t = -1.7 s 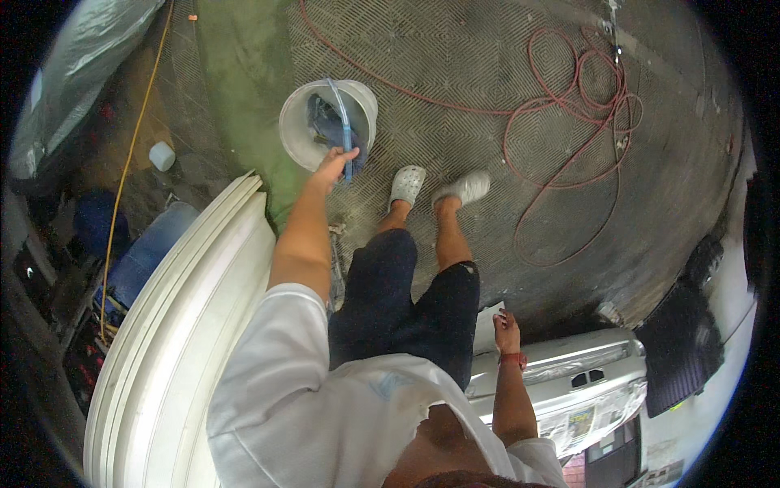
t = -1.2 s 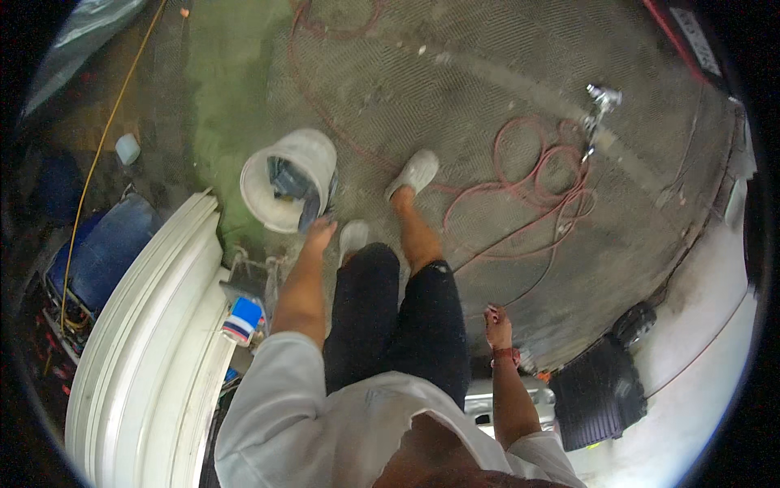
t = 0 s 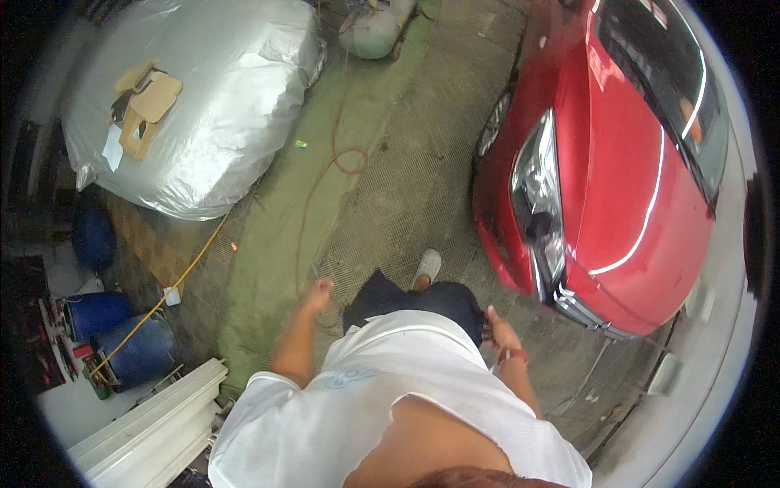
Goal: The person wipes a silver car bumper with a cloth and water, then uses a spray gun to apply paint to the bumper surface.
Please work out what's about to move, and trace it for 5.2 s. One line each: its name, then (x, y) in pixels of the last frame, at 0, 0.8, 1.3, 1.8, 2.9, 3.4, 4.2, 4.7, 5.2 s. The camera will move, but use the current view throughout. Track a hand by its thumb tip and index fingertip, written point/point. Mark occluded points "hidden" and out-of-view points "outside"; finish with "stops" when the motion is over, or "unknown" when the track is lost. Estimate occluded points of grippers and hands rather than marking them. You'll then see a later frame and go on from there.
metal spray gun with white-lidded cup: (472, 378) (472, 378) (472, 378) (472, 378) (472, 378) (472, 378) (472, 378) (469, 366) (492, 451)
red air hose: (345, 161) (345, 161) (345, 161) (345, 161) (345, 161) (345, 161) (345, 161) (345, 161) (462, 473)
left hand: (331, 283)/(328, 280) (296, 147)/(294, 156) (412, 186)/(412, 201) (361, 94)/(349, 109) unknown
right hand: (487, 314)/(487, 320) (413, 45)/(421, 55) (377, 23)/(380, 28) (379, 54)/(381, 60) (299, 187)/(295, 185) (291, 377)/(285, 375) (453, 383)/(454, 383) (459, 368)/(457, 365) (481, 448)/(487, 444)

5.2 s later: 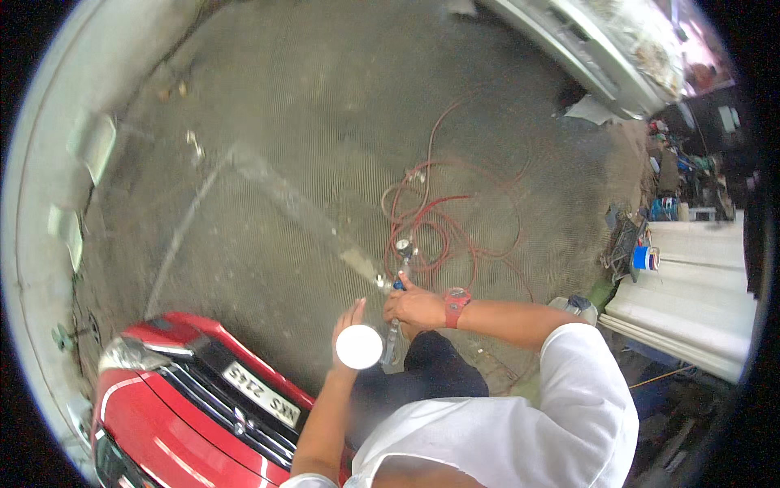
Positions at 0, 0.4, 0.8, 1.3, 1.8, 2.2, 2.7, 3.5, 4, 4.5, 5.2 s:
metal spray gun with white-lidded cup: (388, 332) (384, 341) (452, 269) (486, 148) outside outside outside outside outside outside outside
red air hose: (433, 232) (466, 171) (415, 237) (441, 238) (425, 178) (421, 102) (363, 65) outside outside outside outside
left hand: (372, 335)/(370, 310) (393, 246)/(435, 224) (400, 217)/(400, 184) (408, 161)/(406, 138) outside outside outside outside outside outside outside
right hand: (401, 320)/(389, 320) (396, 315)/(376, 295) (419, 280)/(463, 262) (461, 125)/(490, 155) outside outside outside outside outside outside outside

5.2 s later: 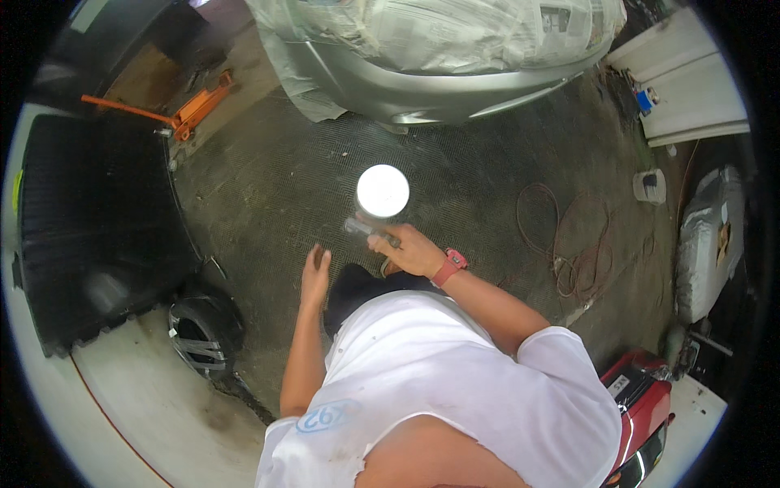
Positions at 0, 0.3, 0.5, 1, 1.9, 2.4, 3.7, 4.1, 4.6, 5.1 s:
metal spray gun with white-lidded cup: (373, 221) (430, 181) (469, 173) (531, 153) (565, 145) (495, 108) (369, 92) (361, 94) (358, 107) (361, 153)
red air hose: (573, 259) (577, 226) (588, 210) (624, 186) (625, 166) (591, 152) (393, 94) (382, 96) (377, 113) (442, 123)
left hand: (331, 252)/(318, 247) (370, 176)/(346, 151) (387, 125)/(359, 95) (425, 104)/(386, 84) (448, 126)/(449, 98) (502, 184)/(501, 179) (336, 48)/(317, 54) (330, 42)/(321, 49) (317, 44)/(315, 40) (306, 45)/(310, 39)
right hand: (371, 241)/(365, 221) (426, 198)/(421, 176) (461, 188)/(461, 165) (528, 163)/(522, 145) (572, 154)/(554, 142) (504, 114)/(483, 110) (362, 88)/(372, 104) (353, 90)/(367, 103) (347, 104)/(365, 115) (350, 160)/(359, 157)

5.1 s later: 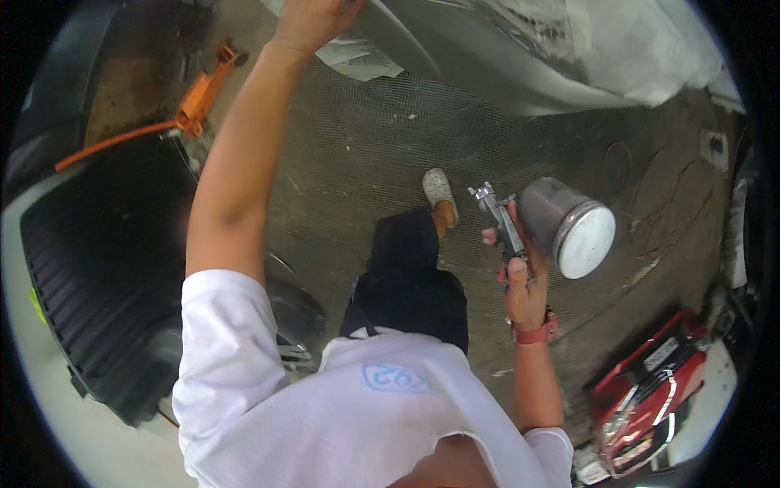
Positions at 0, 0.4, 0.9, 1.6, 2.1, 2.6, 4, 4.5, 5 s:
metal spray gun with white-lidded cup: (519, 224) (477, 191) (454, 137) (439, 145) (435, 147) (437, 143) (447, 150) (471, 184) (485, 192)
red air hose: (648, 220) (614, 216) (573, 220) (580, 232) (574, 237) (542, 230) (493, 202) (527, 202) (538, 214)
left hand: outside outside outside outside outside outside (434, 70)/(396, 50) (436, 76)/(460, 60) (443, 73)/(464, 65)
right hand: (515, 256)/(506, 215) (470, 210)/(471, 181) (446, 151)/(447, 131) (429, 157)/(433, 139) (427, 161)/(431, 142) (430, 158)/(433, 135) (446, 163)/(446, 138) (464, 198)/(474, 172) (480, 209)/(489, 179)

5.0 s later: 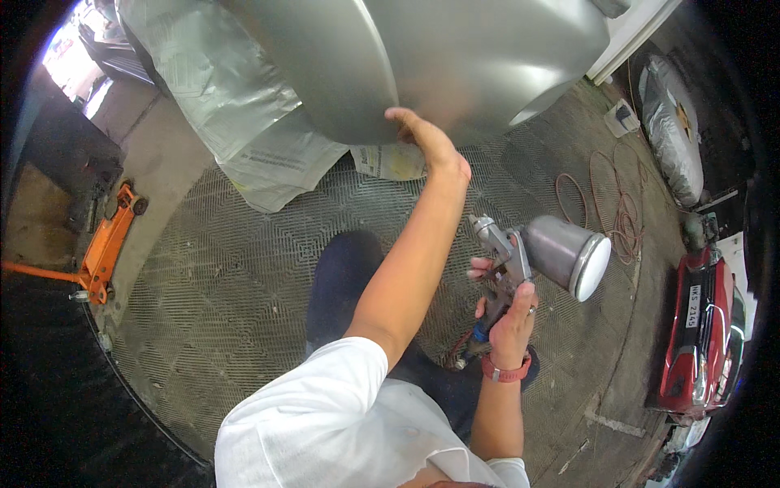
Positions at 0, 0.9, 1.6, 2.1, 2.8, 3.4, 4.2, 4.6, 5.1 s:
metal spray gun with white-lidded cup: (519, 254) (478, 254) (665, 160) (704, 197) (676, 131) (647, 160) (581, 178) (570, 187) (564, 197)
red air hose: (614, 220) (637, 230) (699, 281) (706, 288) (696, 209) (683, 212) (662, 232) (653, 229) (644, 227)
left hand: (385, 110)/(399, 119) (406, 179)/(402, 144) (481, 41)/outside (551, 51)/(591, 19) (581, 63)/(601, 47) (536, 94)/(553, 85) (457, 151)/(482, 126) (451, 145)/(490, 121) (468, 125)/(495, 114)
right hand: (534, 278)/(508, 239) (488, 281)/(469, 237) (692, 178)/(632, 137) (725, 201)/(692, 166) (699, 125)/(666, 112) (661, 164)/(629, 154) (595, 187)/(561, 177) (580, 195)/(551, 191) (575, 204)/(546, 197)

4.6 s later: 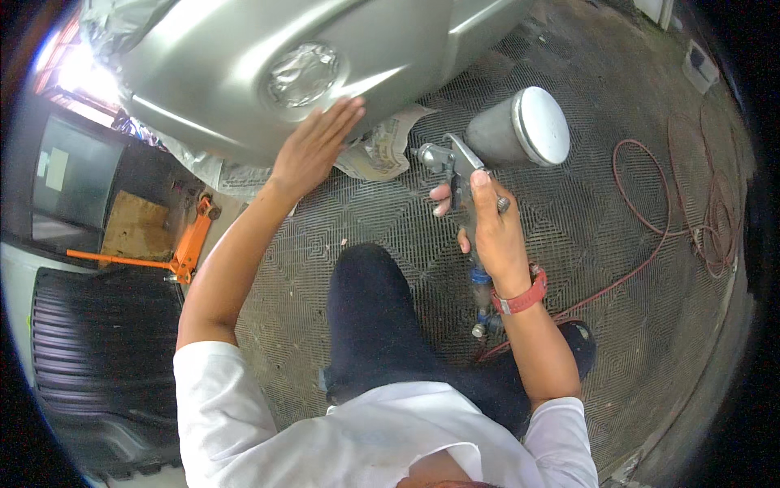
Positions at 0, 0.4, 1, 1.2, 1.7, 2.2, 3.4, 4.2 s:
metal spray gun with white-lidded cup: (470, 159) (480, 175) (481, 176) (479, 181) (463, 192) (492, 187) outside outside
red air hose: (697, 229) (684, 222) (683, 225) (681, 227) (695, 228) (706, 239) hidden hidden
left hand: (340, 144)/(360, 106) (398, 108)/(427, 84) (373, 120)/(397, 104) (329, 124)/(352, 100) (274, 145)/(294, 120) (368, 80)/(391, 67) (415, 2)/outside (361, 36)/(413, 22)
right hand: (475, 168)/(444, 170) (483, 186)/(454, 180) (486, 190)/(456, 187) (486, 194)/(455, 195) (459, 211)/(449, 184) (490, 208)/(477, 178) outside unknown

